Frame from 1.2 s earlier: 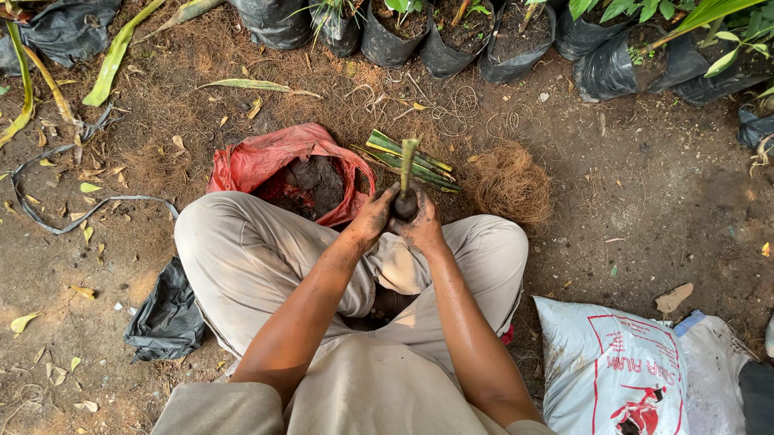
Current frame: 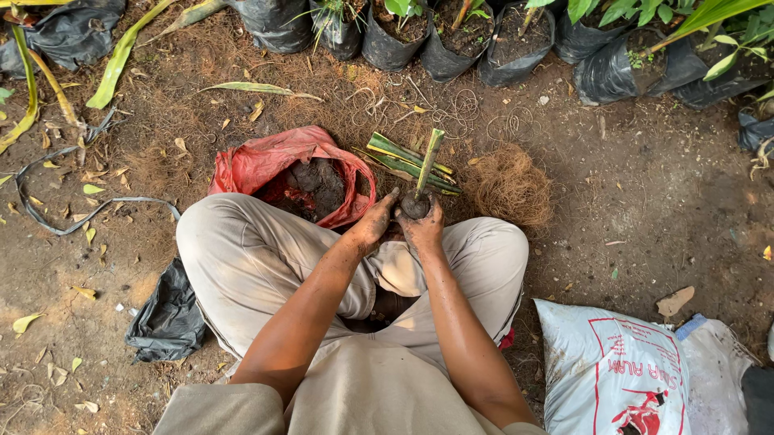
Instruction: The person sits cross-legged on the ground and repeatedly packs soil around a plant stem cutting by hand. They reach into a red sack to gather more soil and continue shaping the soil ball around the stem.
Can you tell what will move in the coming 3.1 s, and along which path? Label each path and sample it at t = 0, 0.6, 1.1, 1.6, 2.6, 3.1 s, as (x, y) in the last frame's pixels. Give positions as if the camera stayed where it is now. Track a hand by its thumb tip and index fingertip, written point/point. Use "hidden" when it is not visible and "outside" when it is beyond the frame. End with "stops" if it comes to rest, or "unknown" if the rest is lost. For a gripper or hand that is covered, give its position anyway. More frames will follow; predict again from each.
green stem cutting with soil ball: (417, 199) (415, 198) (404, 197) (407, 213) (408, 207) (406, 217)
left hand: (396, 189)/(410, 206) (404, 191)/(409, 192) (394, 175)/(403, 184) (410, 196)/(406, 197) (404, 193)/(399, 187) (414, 203)/(414, 200)
right hand: (391, 207)/(409, 187) (399, 210)/(409, 190) (390, 215)/(412, 181) (384, 220)/(398, 198) (384, 214)/(400, 190) (391, 221)/(394, 193)

